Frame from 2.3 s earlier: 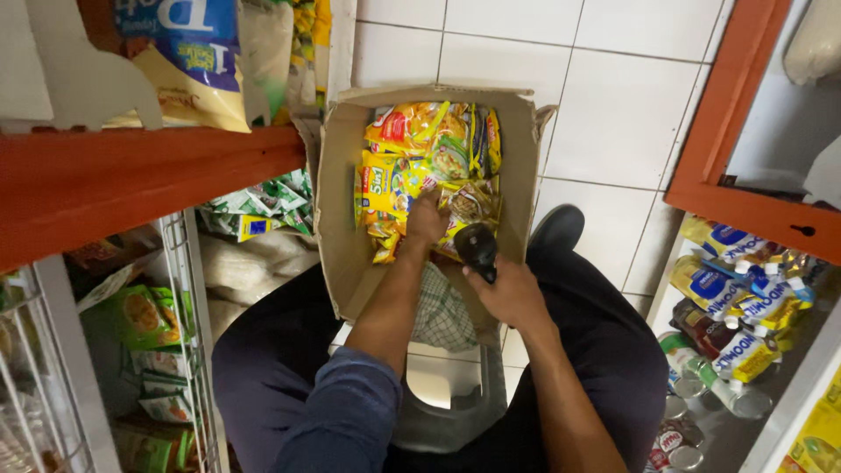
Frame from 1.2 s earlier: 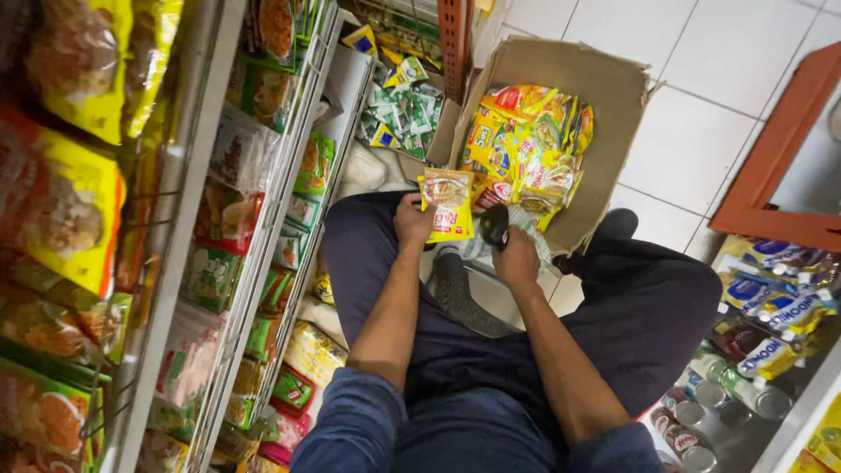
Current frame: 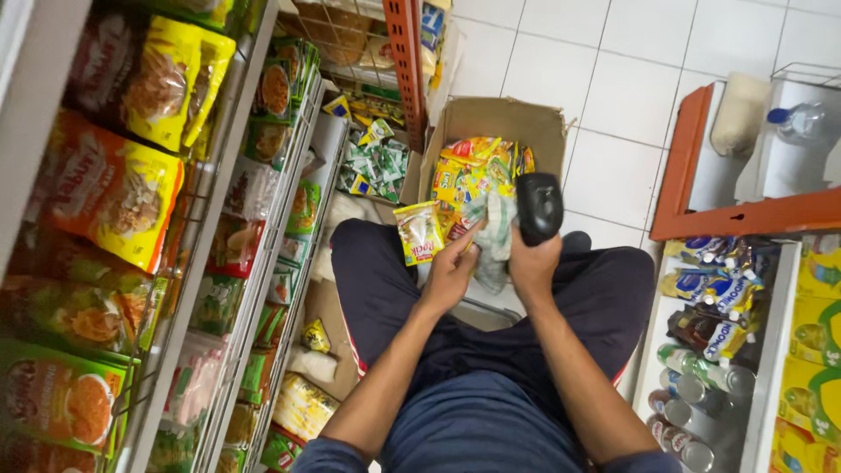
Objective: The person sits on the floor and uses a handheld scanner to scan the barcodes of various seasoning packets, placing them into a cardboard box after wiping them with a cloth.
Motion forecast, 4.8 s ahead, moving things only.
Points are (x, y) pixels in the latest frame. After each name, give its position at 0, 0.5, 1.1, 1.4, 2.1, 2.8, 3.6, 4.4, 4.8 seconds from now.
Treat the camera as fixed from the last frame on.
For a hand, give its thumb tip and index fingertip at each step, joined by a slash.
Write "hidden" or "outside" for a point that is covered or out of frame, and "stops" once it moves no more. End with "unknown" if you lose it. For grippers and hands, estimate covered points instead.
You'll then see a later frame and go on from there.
black handheld barcode scanner: (539, 210) (572, 234) (504, 259) (516, 252) (511, 261) (531, 239) (538, 240) (553, 217) (508, 233)
green and white checked cloth: (494, 236) (512, 244) (469, 264) (479, 278) (475, 266) (466, 320) (438, 305) (417, 252) (486, 315)
yellow Racik seasoning packet: (464, 235) (467, 273) (455, 238) (411, 258) (435, 265) (472, 265) (475, 282) (490, 257) (451, 260)
left hand: (473, 257)/(482, 231) (467, 251)/(468, 235) (460, 252)/(461, 228) (420, 243)/(431, 235) (447, 251)/(461, 246) (472, 273)/(474, 262) (406, 254)/(434, 249) (494, 310)/(456, 245) (463, 270)/(471, 260)
right hand: (511, 222)/(522, 216) (546, 251)/(555, 228) (485, 283)/(492, 262) (499, 278)/(503, 260) (493, 277)/(492, 262) (500, 262)/(508, 245) (520, 278)/(519, 241) (517, 243)/(524, 216) (501, 240)/(488, 234)

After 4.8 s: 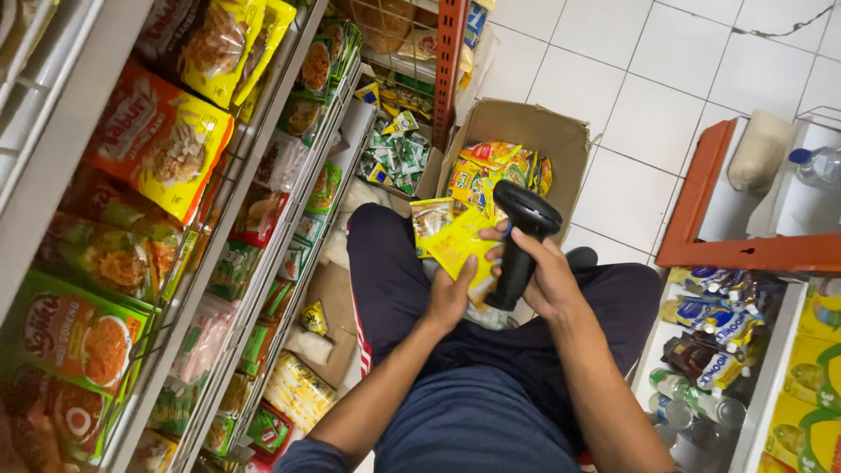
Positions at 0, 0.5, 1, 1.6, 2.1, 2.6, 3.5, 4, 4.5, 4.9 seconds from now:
black handheld barcode scanner: (524, 226) (510, 280) (519, 261) (520, 227) (483, 220) (421, 173) (163, 4) outside (310, 90) (487, 210)
green and white checked cloth: (486, 313) (459, 281) (443, 288) (418, 299) (382, 300) (299, 290) (80, 315) (60, 318) (203, 288) (416, 265)
yellow Racik seasoning packet: (464, 248) (443, 224) (450, 229) (467, 231) (417, 235) (318, 193) (34, 95) outside outside hidden
left hand: (472, 261)/(482, 253) (435, 230)/(446, 220) (454, 240)/(463, 232) (432, 255)/(426, 231) (384, 261)/(387, 253) (285, 246)/(266, 232) (150, 292)/(63, 245) (100, 289)/outside (205, 279)/(202, 236) (408, 233)/(409, 221)
right hand: (517, 231)/(504, 226) (502, 309)/(508, 288) (486, 288)/(505, 255) (490, 248)/(483, 217) (450, 257)/(452, 212) (380, 214)/(383, 171) (98, 60)/(120, 25) (86, 79)/(73, 2) (282, 140)/(262, 97) (474, 220)/(471, 214)

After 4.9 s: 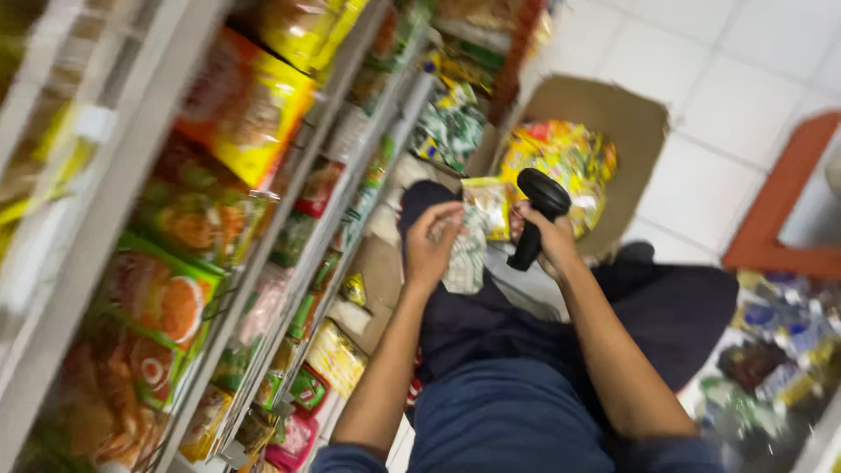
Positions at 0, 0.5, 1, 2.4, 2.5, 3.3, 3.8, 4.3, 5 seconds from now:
black handheld barcode scanner: (540, 202) (514, 227) (562, 226) (558, 256) (558, 258) (560, 252) (509, 287) (552, 245) (531, 194)
green and white checked cloth: (464, 252) (483, 238) (487, 216) (418, 258) (406, 268) (406, 308) stops
yellow Racik seasoning packet: (486, 206) (489, 206) (525, 199) (505, 221) (503, 219) (474, 226) (448, 214) (496, 221) (446, 193)
left hand: (458, 218)/(461, 206) (486, 239)/(478, 219) (466, 219)/(469, 201) (470, 264)/(463, 242) (451, 241)/(450, 223) (453, 248)/(431, 202) (434, 240)/(418, 204) (480, 245)/(480, 220) (408, 229)/(390, 206)
right hand: (525, 212)/(522, 205) (505, 231)/(501, 228) (545, 237)/(546, 226) (551, 276)/(523, 251) (546, 277)/(519, 253) (535, 267)/(534, 250) (492, 310)/(495, 305) (514, 265)/(525, 233) (488, 224)/(499, 170)

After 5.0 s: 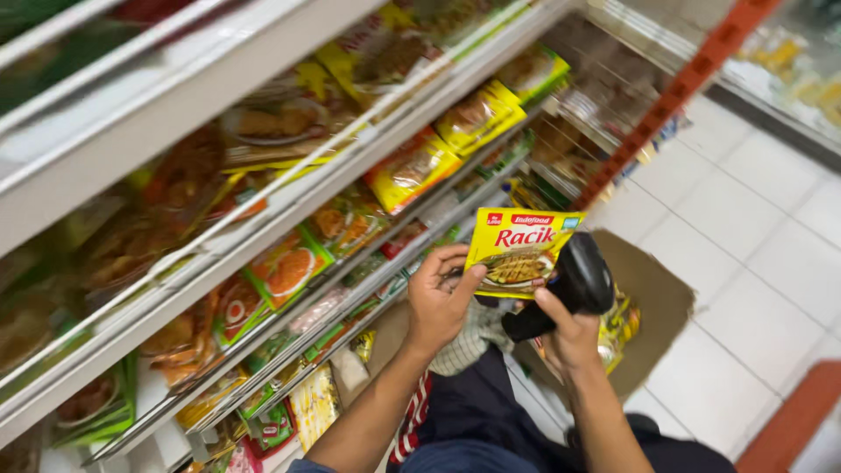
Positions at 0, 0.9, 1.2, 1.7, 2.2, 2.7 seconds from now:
black handheld barcode scanner: (578, 280) (557, 84) (536, 51) (492, 73) (636, 268) (574, 373)
yellow Racik seasoning packet: (520, 252) (414, 94) (401, 67) (392, 51) hidden hidden
left hand: (480, 269)/(471, 249) (420, 178)/(416, 163) (409, 139)/(412, 127) (426, 132)/(400, 78) (610, 280)/(615, 252) (551, 343)/(552, 328)
right hand: (539, 291)/(558, 256) (496, 110)/(510, 75) (474, 73)/(495, 57) (458, 102)/(467, 94) (608, 270)/(612, 252) (562, 370)/(563, 378)

